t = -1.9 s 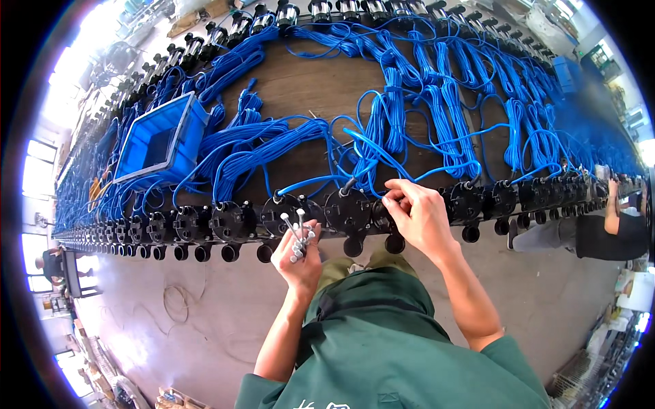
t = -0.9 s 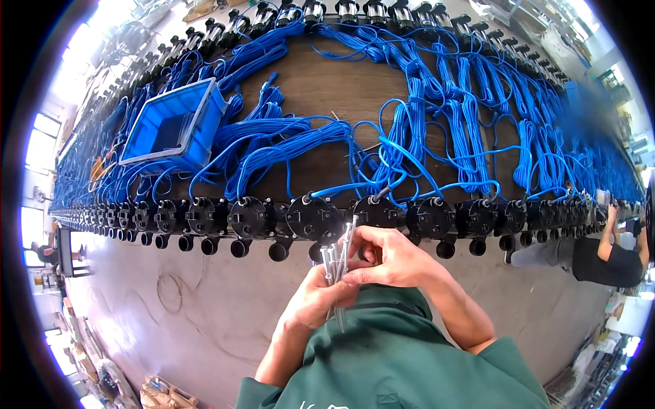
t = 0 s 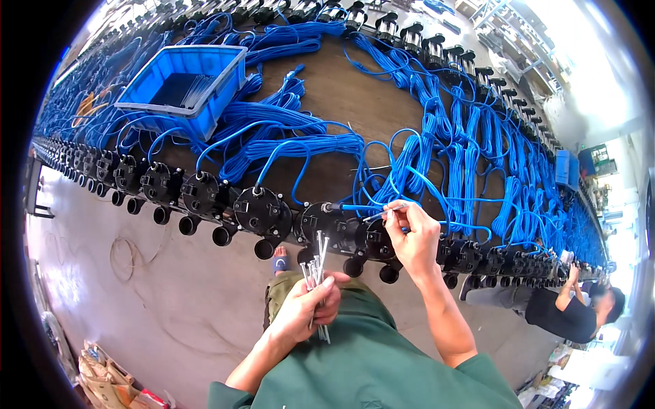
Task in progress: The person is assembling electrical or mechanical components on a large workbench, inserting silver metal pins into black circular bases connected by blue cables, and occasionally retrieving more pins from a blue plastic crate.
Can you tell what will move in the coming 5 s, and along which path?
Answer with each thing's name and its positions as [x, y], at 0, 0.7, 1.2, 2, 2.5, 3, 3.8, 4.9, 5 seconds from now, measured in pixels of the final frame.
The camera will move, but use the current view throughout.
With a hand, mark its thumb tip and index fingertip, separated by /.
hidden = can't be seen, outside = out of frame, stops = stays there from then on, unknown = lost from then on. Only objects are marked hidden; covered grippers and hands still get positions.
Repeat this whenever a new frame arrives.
bunch of silver metal pins: [316, 283] [345, 289] [378, 298] [374, 272] [398, 266] [405, 310] [396, 260] [412, 243] [421, 257]
silver metal pin: hidden hidden [446, 281] [433, 265] hidden hidden hidden hidden hidden
silver metal pin: hidden hidden hidden hidden hidden [422, 314] [476, 228] hidden hidden
left hand: [329, 279]/[345, 280] [361, 299]/[373, 286] [388, 290]/[389, 286] [394, 265]/[394, 263] [400, 265]/[400, 260] [418, 309]/[421, 293] [403, 249]/[406, 250] [417, 252]/[410, 240] [431, 264]/[428, 262]
right hand: [390, 214]/[392, 212] [359, 289]/[366, 253] [442, 285]/[439, 282] [431, 268]/[434, 263] [449, 279]/[453, 272] [423, 313]/[430, 302] [479, 224]/[479, 226] [474, 249]/[478, 242] [465, 270]/[470, 260]

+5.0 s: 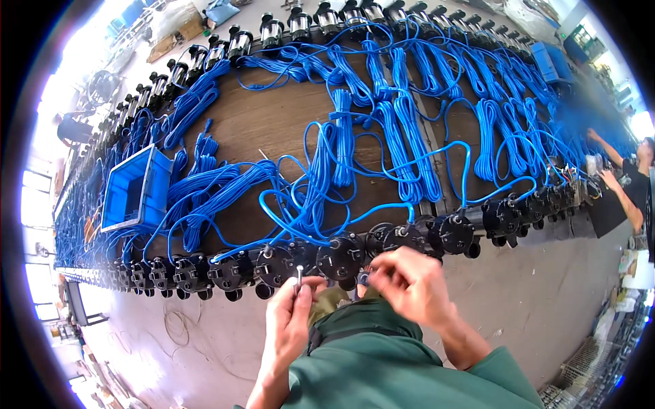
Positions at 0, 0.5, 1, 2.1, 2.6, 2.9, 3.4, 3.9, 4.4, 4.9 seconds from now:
bunch of silver metal pins: [299, 282] [372, 303] [359, 236] hidden hidden hidden hidden hidden hidden hidden
bunch of silver metal pins: hidden hidden hidden hidden hidden hidden [156, 180] [111, 189] [329, 309] [360, 330]
silver metal pin: hidden [388, 297] [462, 213] hidden hidden hidden hidden hidden hidden hidden
silver metal pin: hidden hidden hidden hidden hidden hidden hidden hidden [361, 323] [451, 252]
left hand: [309, 288]/[319, 282] [381, 290]/[391, 282] [294, 204]/[356, 245] [386, 265]/[388, 236] [112, 199]/[111, 200] [167, 187]/[160, 184] [157, 188]/[157, 187] [115, 205]/[121, 204] [343, 319]/[352, 318] [360, 317]/[366, 321]
right hand: [373, 279]/[377, 264] [389, 306]/[395, 300] [458, 215]/[453, 213] [460, 228]/[459, 224] [374, 239]/[379, 237] [232, 291]/[242, 279] [246, 327]/[255, 322] [146, 257]/[150, 244] [365, 311]/[362, 310] [463, 244]/[465, 240]

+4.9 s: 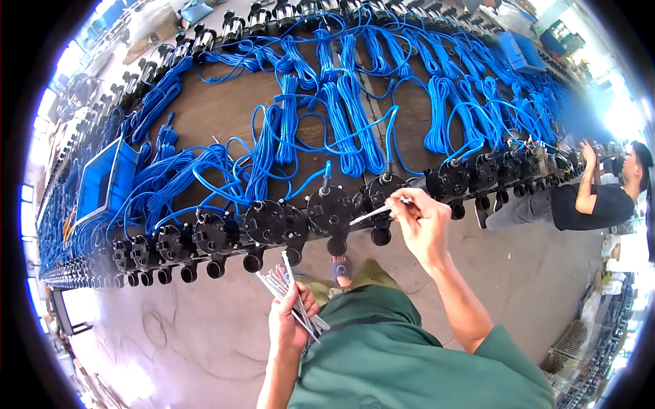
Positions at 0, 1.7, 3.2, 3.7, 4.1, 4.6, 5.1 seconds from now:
bunch of silver metal pins: [293, 300] [284, 264] [344, 283] [390, 248] [395, 254] [392, 241] [336, 232]
silver metal pin: hidden hidden hidden [437, 221] [440, 210] [411, 240] [420, 146]
left hand: [292, 285]/[299, 290] [305, 257]/[309, 260] [356, 285]/[374, 281] [394, 241]/[404, 242] [404, 242]/[404, 245] [405, 231]/[406, 227] [337, 216]/[348, 221]
right hand: [390, 200]/[394, 197] [424, 207]/[422, 205] [350, 282]/[351, 260] [437, 201]/[427, 194] [440, 188]/[425, 175] [415, 232]/[410, 225] [429, 148]/[428, 142]

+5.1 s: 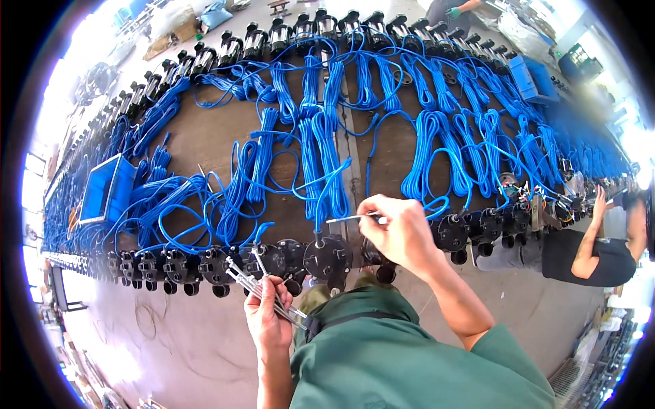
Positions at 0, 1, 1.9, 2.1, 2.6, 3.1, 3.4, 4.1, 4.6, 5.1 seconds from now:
bunch of silver metal pins: [262, 291] [301, 244] [377, 305] [365, 288] [334, 249] [367, 225] [361, 229] [402, 289] [354, 274] [361, 269]
silver metal pin: hidden hidden [394, 288] [450, 263] [453, 218] hidden hidden hidden hidden hidden
silver metal pin: hidden hidden hidden hidden hidden hidden hidden [420, 301] [443, 256] [436, 251]
left hand: [264, 279]/[277, 282] [300, 255]/[299, 245] [394, 302]/[401, 296] [376, 281]/[383, 285] [361, 239]/[359, 237] [375, 233]/[371, 229] [380, 249]/[373, 235] [410, 298]/[415, 281] [364, 275]/[366, 270] [372, 265]/[372, 262]
right hand: [364, 218]/[365, 211] [357, 245]/[359, 231] [395, 288]/[396, 284] [467, 239]/[465, 241] [453, 207]/[458, 209] [429, 226]/[438, 221] [426, 233]/[429, 196] [419, 292]/[420, 283] [451, 249]/[452, 246] [443, 245]/[447, 241]

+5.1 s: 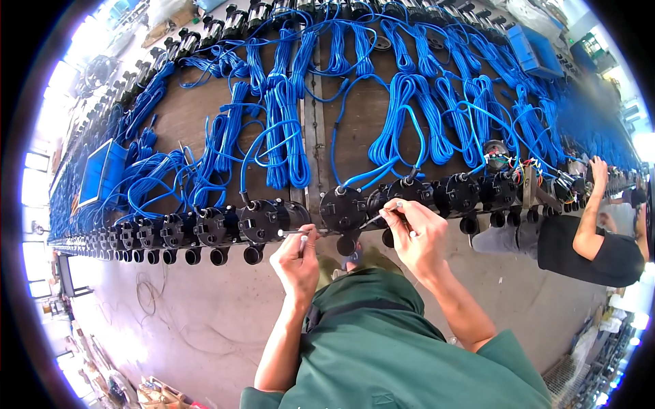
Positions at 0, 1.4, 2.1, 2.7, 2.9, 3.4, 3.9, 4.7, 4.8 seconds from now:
bunch of silver metal pins: [300, 234] [193, 335] [139, 335] [132, 342] [126, 342] [138, 366] outside outside outside
silver metal pin: [377, 217] [203, 341] [144, 315] [123, 337] [133, 361] [158, 406] outside hidden hidden
left hand: [312, 231]/[313, 228] [203, 343]/[214, 337] [135, 327]/[138, 320] [127, 338]/[128, 331] [122, 341]/[126, 337] [137, 366]/[140, 364] outside outside outside
right hand: [385, 210]/[391, 206] [168, 274]/[170, 294] [132, 303]/[135, 306] [121, 338]/[123, 336] [121, 344]/[120, 336] [134, 363]/[135, 361] outside outside outside

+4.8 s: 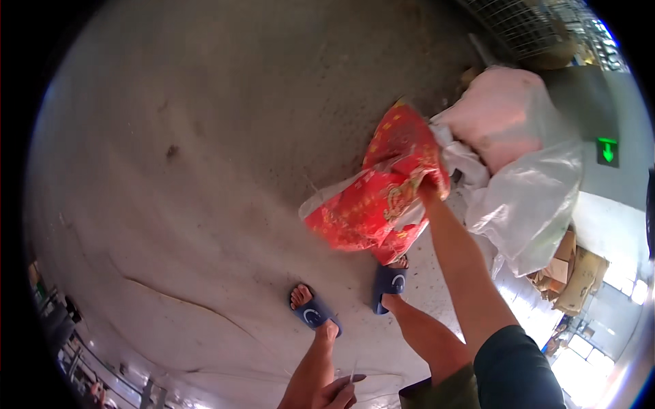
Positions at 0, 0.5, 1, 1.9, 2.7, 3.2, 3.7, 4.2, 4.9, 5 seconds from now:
bunch of silver metal pins: [352, 376] [383, 358] [383, 365] hidden hidden outside outside hidden outside outside
red printed sack: [381, 192] [388, 195] [390, 198] [403, 224] [403, 224] hidden hidden hidden hidden hidden
left hand: [352, 386]/[360, 379] [384, 369]/[388, 362] [386, 364]/[390, 358] unknown

